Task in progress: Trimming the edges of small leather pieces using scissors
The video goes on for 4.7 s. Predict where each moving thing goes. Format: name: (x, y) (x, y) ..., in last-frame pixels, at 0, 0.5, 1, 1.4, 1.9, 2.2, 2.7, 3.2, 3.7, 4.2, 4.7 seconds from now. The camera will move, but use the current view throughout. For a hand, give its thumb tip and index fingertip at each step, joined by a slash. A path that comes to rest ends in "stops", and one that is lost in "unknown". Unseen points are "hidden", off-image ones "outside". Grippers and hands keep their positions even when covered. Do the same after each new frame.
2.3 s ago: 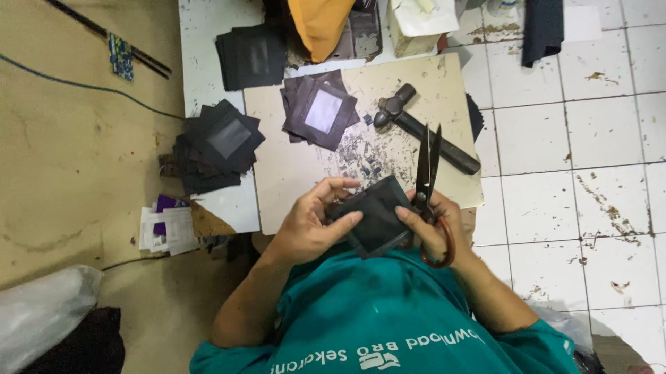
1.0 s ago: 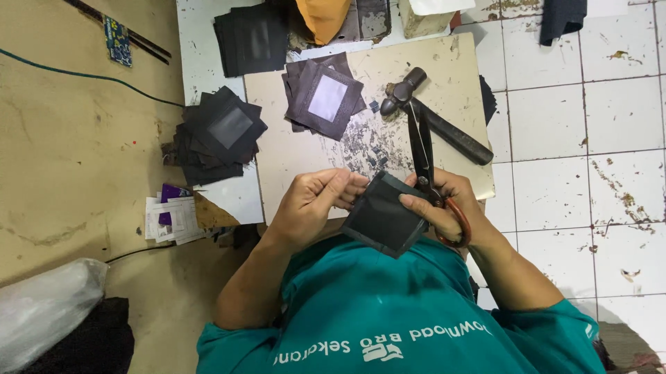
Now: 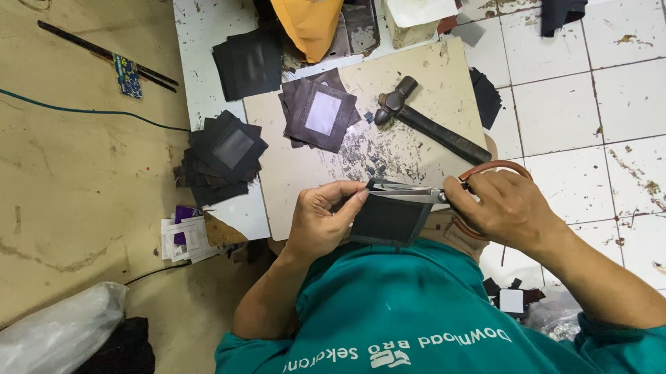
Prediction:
large scissors with red-brown handles: (441, 195) (441, 191) (459, 176) (399, 213) (410, 225) (403, 238) (403, 237) (439, 178) (449, 172) (466, 162) (451, 143)
black leather piece with window: (391, 214) (395, 212) (391, 207) (361, 200) (350, 236) (354, 236) (356, 231) (275, 122) (238, 66) stops
left hand: (366, 196)/(368, 192) (362, 196)/(367, 192) (361, 192)/(366, 189) (361, 212)/(351, 181) (354, 212)/(361, 186) (359, 212)/(368, 188) (358, 209)/(368, 187) (248, 94)/(248, 86) (396, 198)/(389, 161) (370, 146)/(374, 113) (397, 228)/(403, 221)
right hand: (471, 178)/(450, 182) (454, 181)/(447, 176) (462, 190)/(456, 169) (362, 203)/(366, 190) (392, 231)/(390, 229) (388, 235)/(386, 242) (391, 234)/(386, 237) (421, 180)/(418, 189) (434, 176)/(427, 181) (444, 166)/(443, 169) (434, 150)/(449, 145)

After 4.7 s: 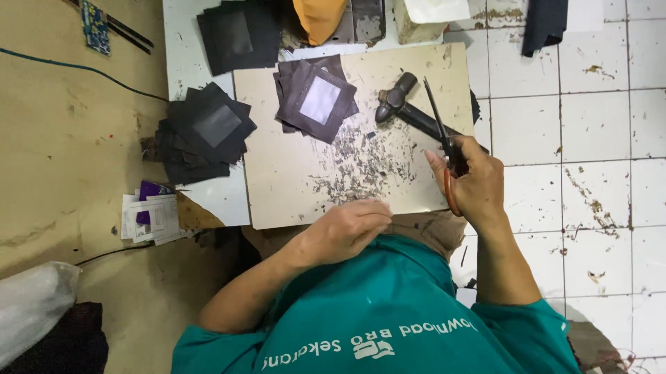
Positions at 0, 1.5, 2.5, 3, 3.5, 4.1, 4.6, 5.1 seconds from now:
large scissors with red-brown handles: (446, 149) (442, 160) (449, 163) (423, 174) (416, 176) (443, 174) (369, 236) (373, 235)
black leather piece with window: (216, 126) (216, 126) (216, 126) (219, 122) (365, 187) (367, 184) (371, 184) (374, 183)
left hand: (384, 227)/(390, 221) (339, 182)/(340, 165) (301, 162)/(300, 143) (256, 135)/(245, 132) (322, 188)/(322, 169) (330, 173)/(332, 163) (332, 181)/(335, 170) (330, 182)/(333, 175)
right hand: (429, 153)/(444, 150) (419, 163)/(430, 156) (426, 168)/(436, 163) (401, 173)/(409, 167) (390, 182)/(396, 177) (411, 179)/(427, 165) (385, 240)/(351, 251) (393, 229)/(353, 247)

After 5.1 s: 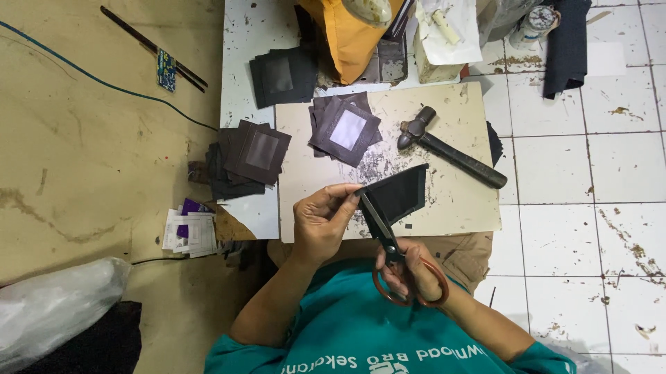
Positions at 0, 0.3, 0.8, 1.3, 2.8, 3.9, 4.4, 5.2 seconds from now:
large scissors with red-brown handles: (393, 250) (392, 244) (392, 209) (427, 237) (450, 228) (458, 227) (453, 221) (424, 217)
black leather piece with window: (395, 197) (392, 198) (375, 226) (374, 250) (399, 235) (409, 237) (411, 235) (397, 232)
left hand: (355, 196)/(358, 190) (354, 191)/(359, 184) (364, 210)/(372, 187) (377, 233)/(385, 215) (384, 227)/(372, 199) (389, 213)/(392, 205) (387, 215)/(387, 209) (391, 216)/(395, 207)
right hand: (413, 243)/(374, 263) (399, 241)/(377, 261) (396, 219)/(385, 197) (400, 242)/(403, 233) (420, 237)/(431, 223) (482, 224)/(468, 215) (480, 210)/(462, 211) (406, 225)/(417, 202)

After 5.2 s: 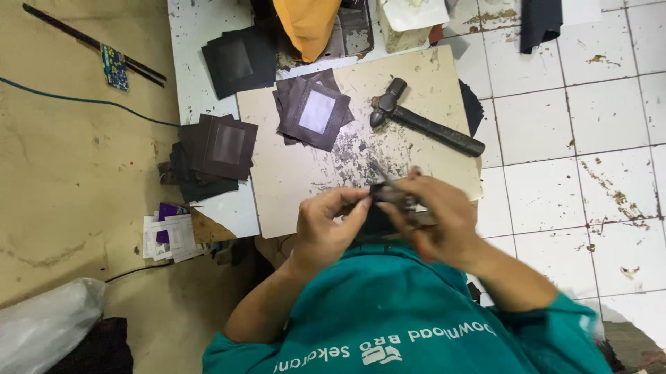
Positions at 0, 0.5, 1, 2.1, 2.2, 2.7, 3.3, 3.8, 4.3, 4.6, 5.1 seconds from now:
large scissors with red-brown handles: (401, 199) (402, 206) (397, 242) (426, 199) (430, 178) (430, 170) (428, 171) (416, 180) (416, 180) (444, 173) (374, 242)
black leather piece with window: (377, 216) (356, 228) (355, 232) (339, 196) (309, 162) (249, 65) stops
brown leather piece with window: (226, 146) (226, 146) (226, 146) (226, 146) (226, 146) (226, 146) (217, 141) (372, 199) (375, 204) (364, 192) (354, 181)
left hand: (368, 202)/(371, 192) (360, 210)/(364, 194) (355, 210)/(365, 184) (327, 173)/(330, 155) (286, 140)/(282, 124) (250, 128)/(197, 110) (227, 151)/(228, 151) (328, 194)/(326, 168) (336, 193)/(339, 176) (330, 186)/(333, 173) (329, 186)/(330, 176)
right hand: (384, 209)/(391, 185) (373, 194)/(381, 190) (381, 242)/(379, 247) (405, 200)/(402, 206) (414, 180)/(409, 185) (416, 173)/(410, 179) (420, 173)/(410, 178) (388, 191)/(392, 180) (388, 191)/(394, 183) (413, 178)/(418, 169) (388, 240)/(359, 258)

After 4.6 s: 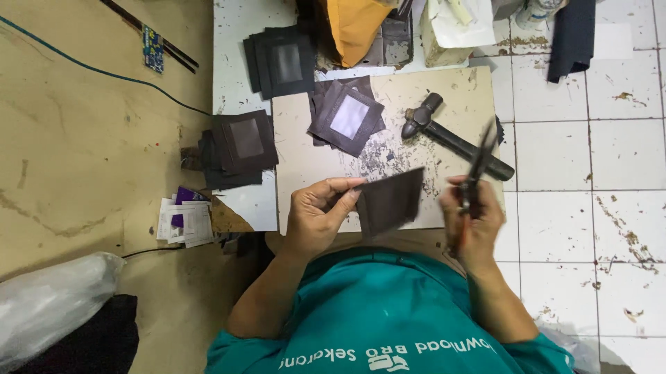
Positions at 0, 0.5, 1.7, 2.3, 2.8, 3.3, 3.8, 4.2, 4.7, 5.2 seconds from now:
large scissors with red-brown handles: (469, 192) (393, 253) (422, 217) (432, 198) (424, 260) (423, 264) (443, 240) (444, 216) (455, 223) (463, 224)
brown leather piece with window: (390, 202) (382, 190) (377, 201) (376, 244) (393, 246) (391, 247) (394, 234) (404, 237) (418, 227) (417, 229)
left hand: (356, 192)/(361, 180) (355, 191)/(357, 182) (359, 193)/(361, 175) (385, 230)/(388, 215) (396, 232)/(406, 217) (392, 232)/(403, 215) (390, 222)/(397, 203) (385, 215)/(391, 203) stops
right hand: (437, 194)/(444, 186) (408, 252)/(374, 267) (391, 227)/(399, 206) (402, 211)/(410, 197) (410, 259)/(404, 247) (411, 257)/(402, 262) (436, 248)/(414, 231) (416, 229)/(419, 214) (464, 233)/(465, 213) (474, 226)/(470, 213)

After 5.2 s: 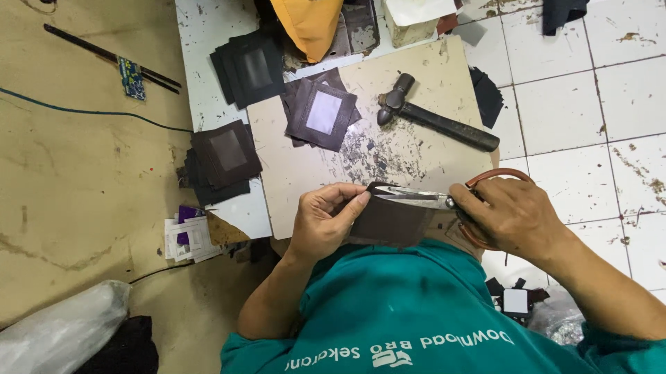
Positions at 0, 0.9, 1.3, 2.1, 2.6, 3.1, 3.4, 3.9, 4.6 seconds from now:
large scissors with red-brown handles: (450, 202) (443, 198) (447, 199) (405, 207) (408, 240) (406, 241) (408, 232) (447, 162) (446, 160)
brown leather piece with window: (393, 215) (393, 214) (392, 212) (360, 231) (364, 232) (362, 234) (357, 231) (248, 76) (252, 65)
left hand: (368, 200)/(369, 192) (368, 203)/(367, 197) (367, 201)/(367, 197) (369, 212)/(371, 196) (365, 212)/(375, 184) (362, 214)/(371, 190) (361, 210)/(371, 187) (219, 59)/(191, 45) (250, 67)/(227, 45)
right hand: (461, 202)/(454, 189) (463, 194)/(451, 187) (456, 215)/(454, 197) (382, 202)/(385, 195) (393, 237)/(389, 241) (394, 236)/(386, 242) (397, 241)/(392, 241) (432, 165)/(426, 176) (431, 166)/(423, 172)

